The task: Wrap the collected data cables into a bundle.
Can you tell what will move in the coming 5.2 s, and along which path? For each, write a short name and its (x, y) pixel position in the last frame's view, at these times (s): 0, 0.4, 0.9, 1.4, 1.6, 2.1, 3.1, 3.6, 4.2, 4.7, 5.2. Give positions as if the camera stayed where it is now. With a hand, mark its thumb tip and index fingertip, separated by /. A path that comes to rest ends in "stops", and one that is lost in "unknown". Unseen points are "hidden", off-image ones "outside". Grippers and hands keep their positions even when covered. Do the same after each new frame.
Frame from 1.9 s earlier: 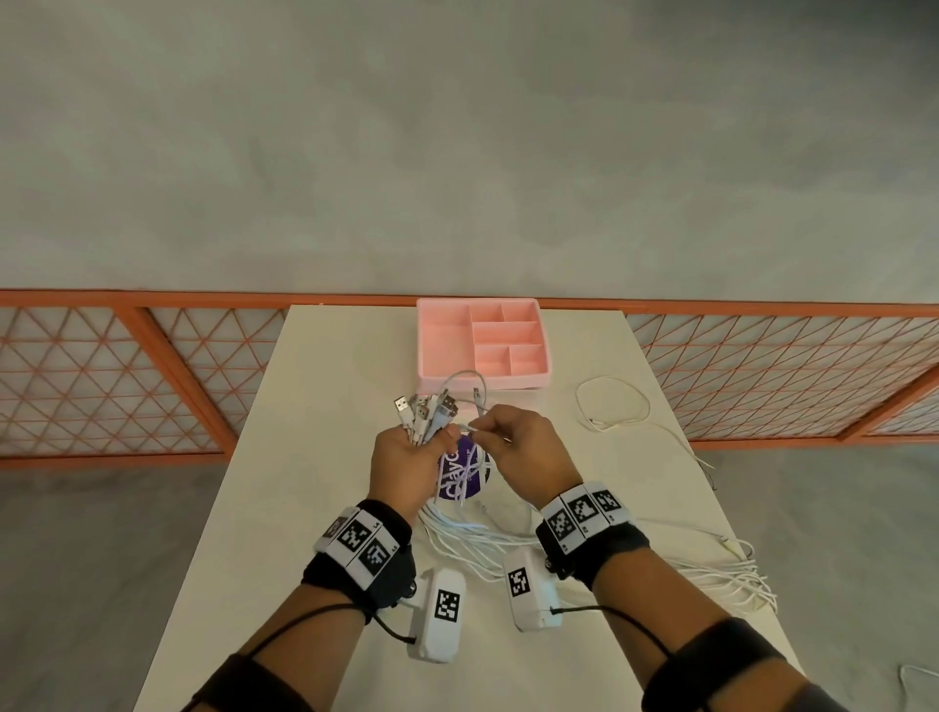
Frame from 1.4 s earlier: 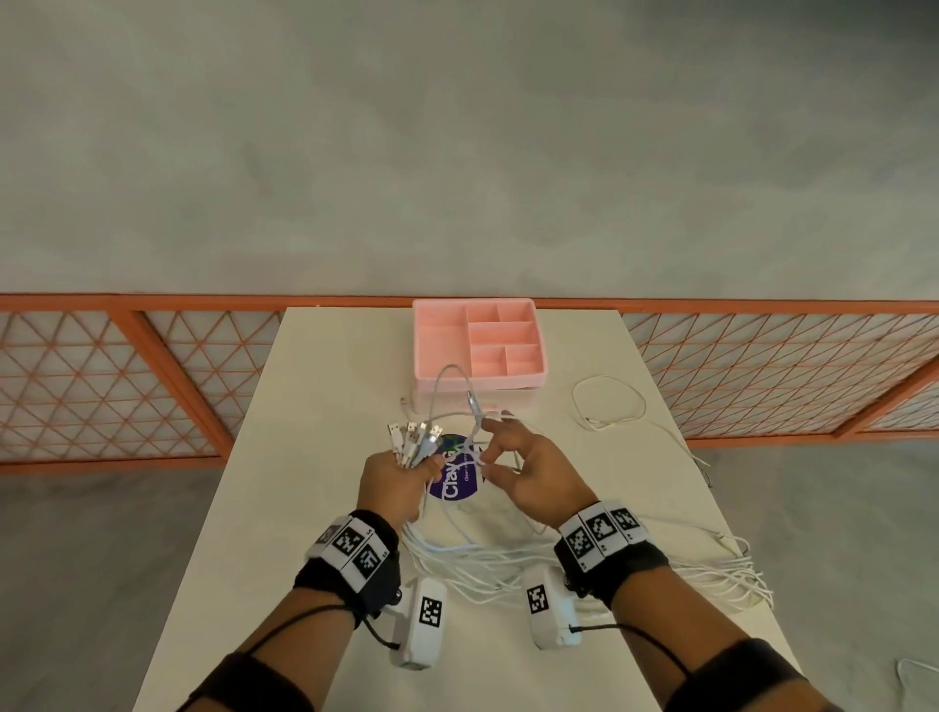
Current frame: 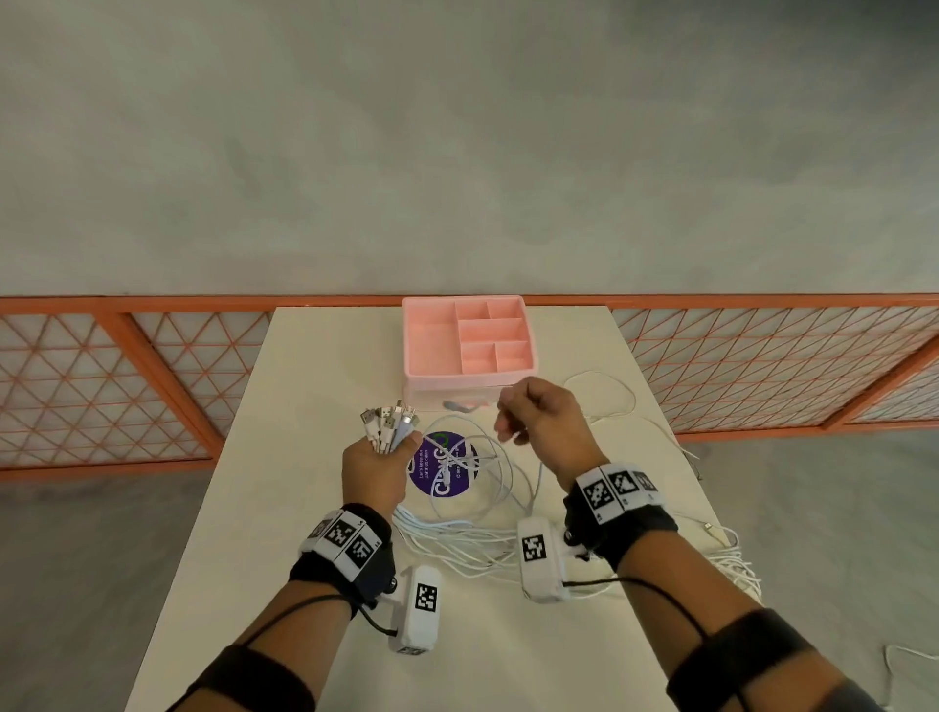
bundle of white data cables: (462, 543) (476, 521) (508, 542) (499, 518) (440, 474) (487, 526) (468, 615) (465, 600) (438, 575) (486, 523) (492, 563)
pale blue-white data cable: (491, 470) (491, 470) (491, 470) (491, 470) (491, 470) (491, 470) (468, 492) (474, 476) hidden hidden (524, 474)
left hand: (416, 434)/(411, 445) (388, 394)/(393, 415) (370, 419)/(375, 441) (434, 366)/(442, 394) (413, 348)/(424, 374) (343, 393)/(355, 415) (404, 484)/(401, 506) (417, 453)/(412, 476) (394, 448)/(407, 475) (338, 402)/(356, 428) (388, 420)/(391, 448)
right hand: (508, 395)/(507, 411) (597, 306)/(594, 309) (916, 317)/(915, 309) (555, 407)/(547, 410) (414, 511)/(434, 494) (614, 566)/(619, 569) (531, 547)/(510, 529) (482, 475)/(489, 475) (411, 488)/(399, 477) (563, 509)/(566, 517) (605, 437)/(594, 410)

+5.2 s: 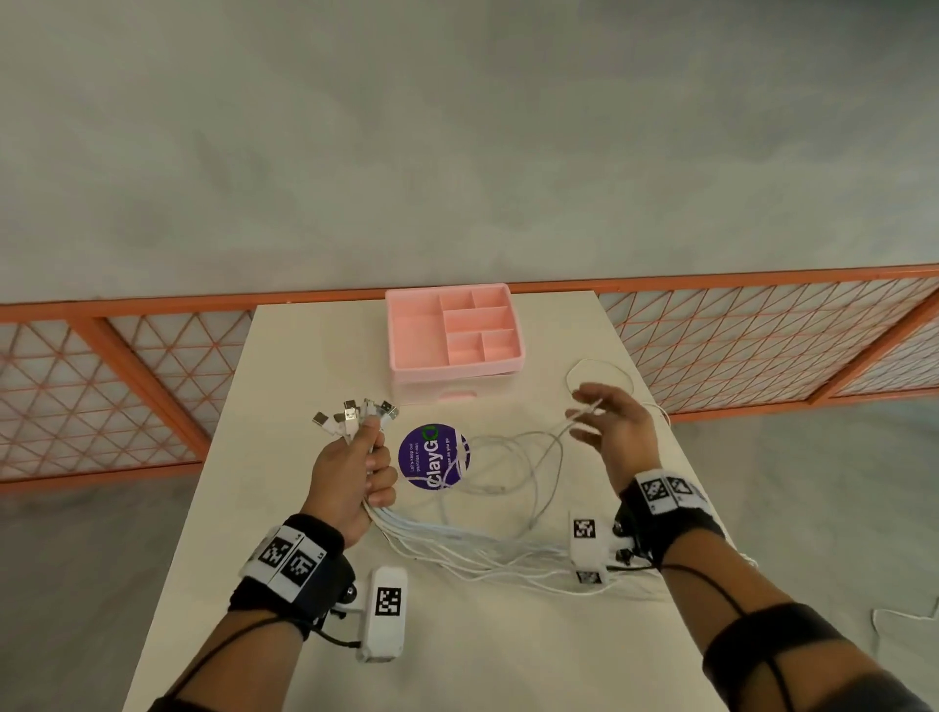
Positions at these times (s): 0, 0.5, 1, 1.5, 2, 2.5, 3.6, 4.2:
bundle of white data cables: (484, 553) (479, 556) (466, 542) (470, 572) (482, 570) (516, 540) (528, 522) (503, 522)
pale blue-white data cable: (514, 462) (522, 434) stops
left hand: (373, 416)/(378, 444) (390, 427)/(381, 446) (423, 434)/(408, 433) (438, 470)/(417, 469) (399, 471)/(375, 475) (390, 388)/(391, 427) (389, 376)/(389, 402) (385, 398)/(382, 425)
right hand: (594, 422)/(582, 396) (548, 372)/(553, 352) (435, 478)/(435, 456) (466, 323)/(456, 327) (571, 324)/(571, 306) (684, 438)/(701, 456) (607, 490)/(618, 470) (599, 417)/(582, 416)

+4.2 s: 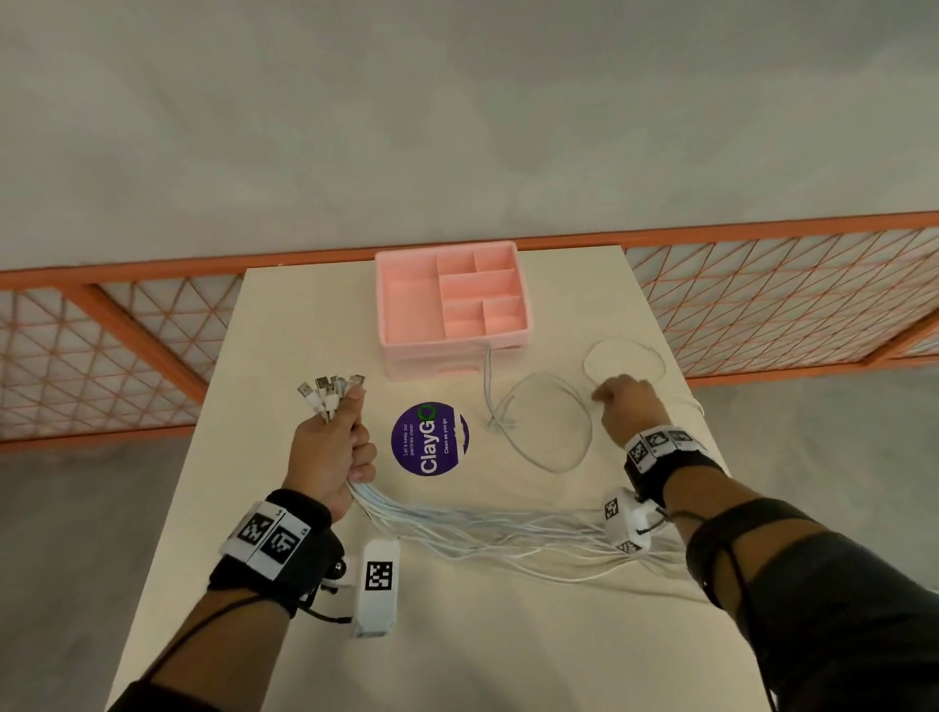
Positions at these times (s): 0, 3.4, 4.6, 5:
bundle of white data cables: (491, 531) (437, 570) (412, 594) (399, 573)
thin white looped cable: (624, 367) (659, 549) stops
pale blue-white data cable: (537, 420) (537, 420) (461, 431) (529, 442)
left hand: (359, 387)/(355, 419) (191, 378)/(182, 436) (351, 411)/(338, 454) (374, 395)/(389, 443)
right hand: (615, 399)/(596, 397) (683, 596)/(720, 547) (432, 371)/(436, 367) (385, 433)/(399, 446)

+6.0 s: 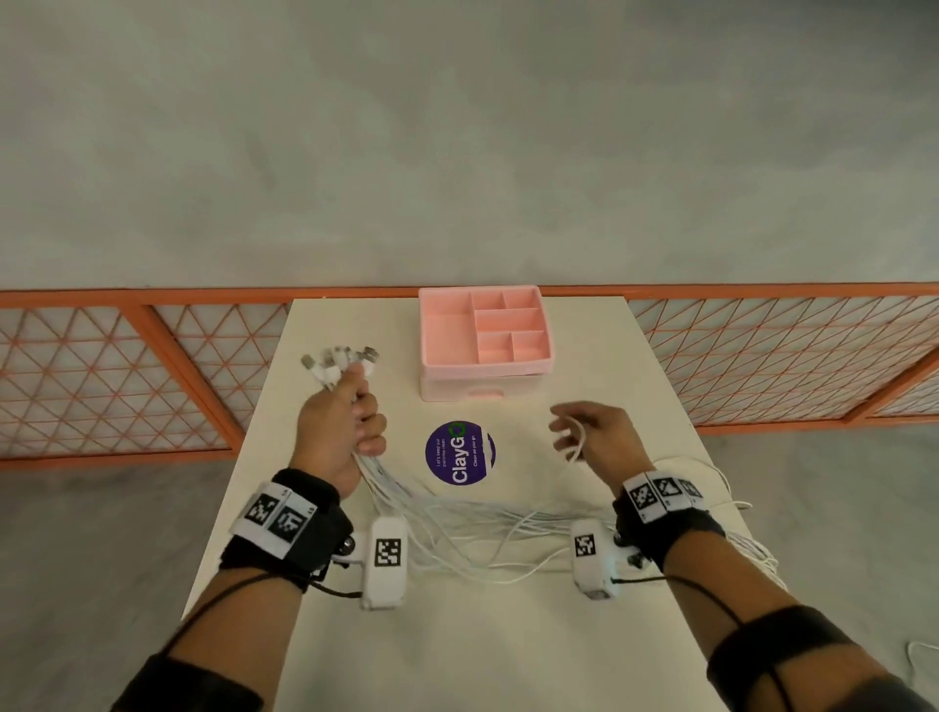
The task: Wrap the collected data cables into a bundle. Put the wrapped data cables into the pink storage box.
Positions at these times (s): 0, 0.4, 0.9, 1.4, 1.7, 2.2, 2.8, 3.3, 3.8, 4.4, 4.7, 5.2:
bundle of white data cables: (477, 524) (472, 531) (458, 533) (493, 544) (498, 538) (513, 536) (490, 507) (437, 433) (469, 437) (482, 526) (427, 456) (431, 415)
pale blue-white data cable: (575, 437) (469, 421) (477, 422) (532, 409) (537, 412) (582, 423) hidden hidden hidden hidden hidden hidden
left hand: (356, 365)/(361, 392) (443, 386)/(444, 396) (476, 428)/(457, 427) (449, 465)/(425, 461) (422, 449)/(397, 444) (427, 453)/(401, 450) (404, 306)/(395, 347) (276, 226)/(284, 278) (256, 286)/(268, 331) (358, 373)/(365, 404) (381, 355)/(384, 397) (388, 401)/(408, 424)
right hand: (573, 426)/(553, 421) (477, 425)/(472, 402) (475, 392)/(457, 414) (598, 344)/(581, 358) (640, 367)/(626, 379) (717, 389)/(707, 398) (530, 393)/(545, 355) (476, 476)/(489, 482) (653, 487)/(663, 491) (571, 518)/(585, 452) (389, 465)/(394, 433) (425, 434)/(443, 457)

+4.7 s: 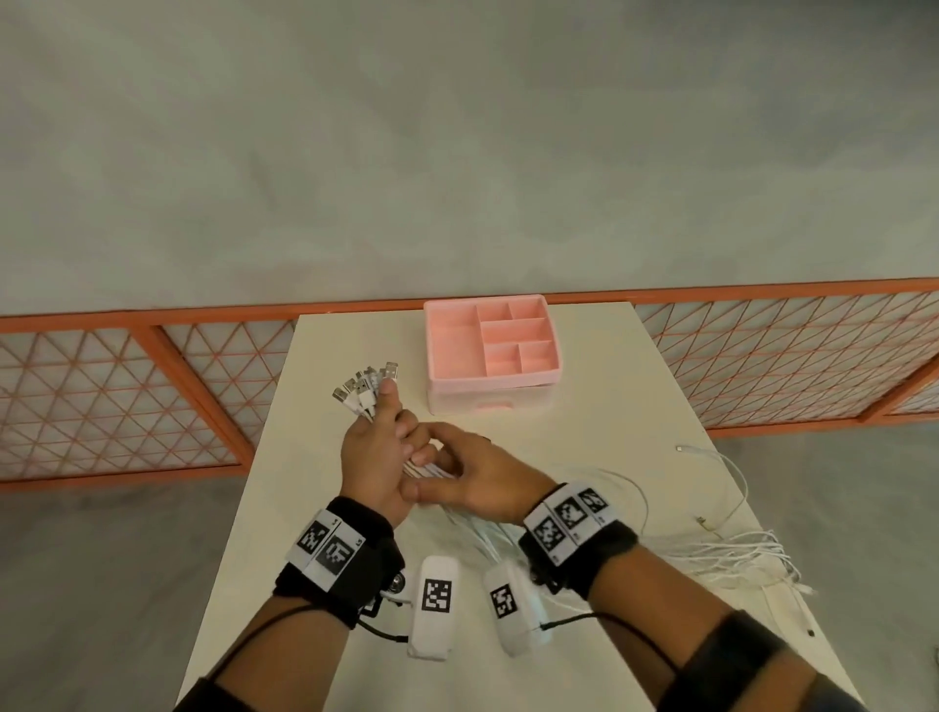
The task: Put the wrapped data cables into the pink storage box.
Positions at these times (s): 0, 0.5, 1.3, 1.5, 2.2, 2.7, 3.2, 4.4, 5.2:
bundle of white data cables: (437, 477) (439, 434) (466, 467) (478, 438) (499, 413) (508, 414) (500, 370) (453, 454) (544, 451)
left hand: (388, 376)/(392, 418) (396, 422)/(416, 443) (459, 433)/(469, 502) (486, 444)/(472, 504) (522, 450)/(531, 467) (562, 475)/(518, 508) (527, 359)/(491, 425) (447, 347)/(457, 407) (581, 446)/(549, 489)
right hand: (399, 489)/(403, 455) (434, 454)/(454, 476) (472, 492)/(485, 488) (481, 462)/(484, 450) (521, 398)/(536, 409) (495, 375)/(541, 375) (512, 401)/(533, 427) (449, 517)/(480, 534) (589, 448)/(570, 425)

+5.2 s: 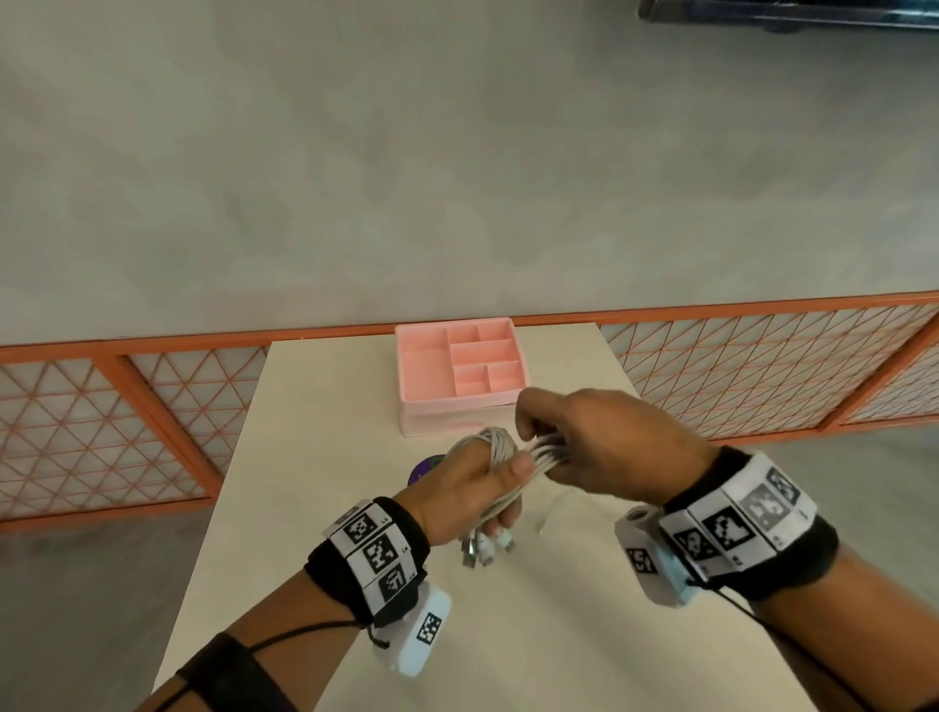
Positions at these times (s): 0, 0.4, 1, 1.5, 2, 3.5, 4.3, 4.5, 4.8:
bundle of white data cables: (502, 462) (511, 457) (491, 438) (489, 436) (490, 415) (416, 426) (465, 441) (485, 453) (494, 445)
left hand: (534, 456)/(509, 501) (542, 490)/(542, 500) (501, 441)/(500, 464) (486, 426)/(504, 432) (496, 416)/(503, 422) (427, 377)/(411, 377) (495, 501)/(466, 434) (479, 484)/(481, 463) (508, 474)/(506, 469)
right hand: (543, 458)/(524, 437) (534, 468)/(469, 444) (504, 447)/(489, 443) (511, 448)/(497, 433) (511, 404)/(534, 408) (425, 533)/(439, 533) (487, 485)/(487, 469) (505, 462)/(500, 449) (508, 423)/(513, 410)

